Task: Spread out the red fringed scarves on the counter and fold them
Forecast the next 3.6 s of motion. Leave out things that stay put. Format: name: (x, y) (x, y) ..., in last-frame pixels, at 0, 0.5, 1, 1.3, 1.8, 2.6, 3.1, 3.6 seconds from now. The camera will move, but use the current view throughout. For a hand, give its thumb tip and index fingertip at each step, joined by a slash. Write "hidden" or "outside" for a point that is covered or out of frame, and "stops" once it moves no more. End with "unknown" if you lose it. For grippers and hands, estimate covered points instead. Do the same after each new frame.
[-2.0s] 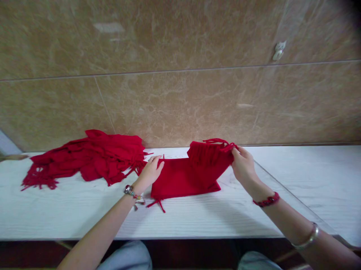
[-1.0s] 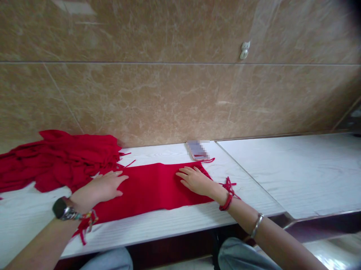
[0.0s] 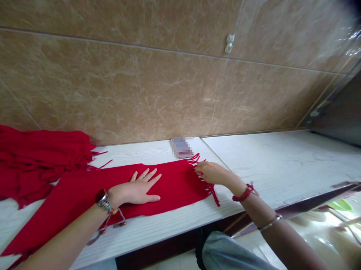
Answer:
right hand: (204, 173)/(200, 177) (192, 171)/(186, 173) (197, 187)/(194, 192) (219, 175)/(215, 178) (200, 182)/(196, 186) (179, 187)/(174, 174) (182, 186)/(176, 175) (162, 173)/(160, 164)

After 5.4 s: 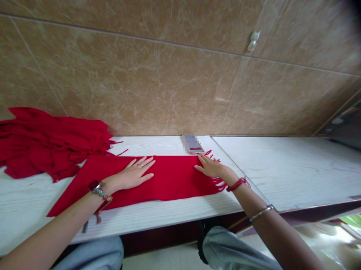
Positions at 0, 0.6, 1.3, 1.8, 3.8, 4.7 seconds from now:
left hand: (152, 175)/(155, 162) (153, 174)/(153, 160) (153, 175)/(149, 158) (152, 175)/(149, 158) (179, 175)/(177, 160) unknown
right hand: (194, 167)/(195, 158) (157, 173)/(160, 159) (188, 173)/(188, 159) (184, 185)/(181, 169) (208, 155)/(204, 156) unknown

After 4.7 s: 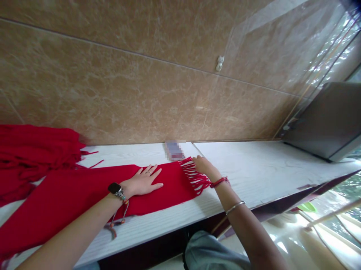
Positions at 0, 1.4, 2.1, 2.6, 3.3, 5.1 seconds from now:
red fringed scarf: hidden (130, 192) (130, 192) (128, 196) (122, 200) hidden

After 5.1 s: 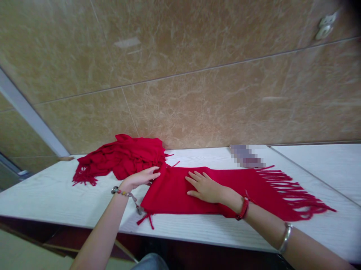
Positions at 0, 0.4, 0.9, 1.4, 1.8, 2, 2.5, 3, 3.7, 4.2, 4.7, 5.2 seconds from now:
red fringed scarf: hidden (209, 192) (204, 192) (205, 191) (201, 190) (195, 190) (194, 190) (198, 192) (202, 189) (208, 188) (216, 187) (219, 187)

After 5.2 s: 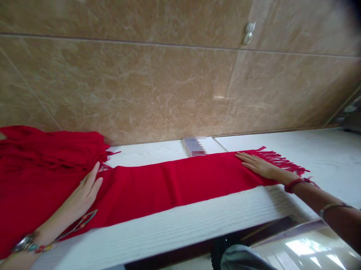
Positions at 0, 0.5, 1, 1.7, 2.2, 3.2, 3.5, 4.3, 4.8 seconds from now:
red fringed scarf: (166, 185) (151, 197) (148, 199) (162, 194) (158, 195) (165, 193) (159, 197) (144, 202) (146, 201)
left hand: (103, 180)/(102, 165) (68, 207)/(79, 189) (125, 195)/(127, 177) (165, 205)/(156, 174) (149, 220)/(151, 181) (174, 195)/(167, 174) (172, 197)/(164, 176) (147, 209)/(141, 184) (150, 227)/(144, 185)
right hand: (244, 165)/(236, 156) (203, 188)/(194, 172) (168, 198)/(166, 176) (185, 187)/(184, 169) (182, 192)/(180, 175) (194, 184)/(189, 167) (185, 190)/(181, 175) (159, 197)/(156, 181) (155, 202)/(151, 185)

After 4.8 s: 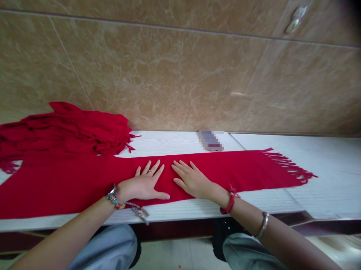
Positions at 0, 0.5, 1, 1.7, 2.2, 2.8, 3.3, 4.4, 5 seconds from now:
red fringed scarf: (166, 178) (172, 177) (176, 174) (169, 176) (172, 176) (174, 176) (175, 175) (176, 174) (167, 178)
left hand: (171, 198)/(164, 166) (170, 198)/(164, 166) (172, 187)/(166, 161) unknown
right hand: (174, 181)/(171, 166) (210, 171)/(205, 160) (245, 158)/(238, 151) (249, 159)/(243, 153) (249, 153)/(247, 144) (250, 155)/(247, 150) (220, 177)/(217, 162) (273, 169)/(265, 161) (198, 165)/(196, 154)

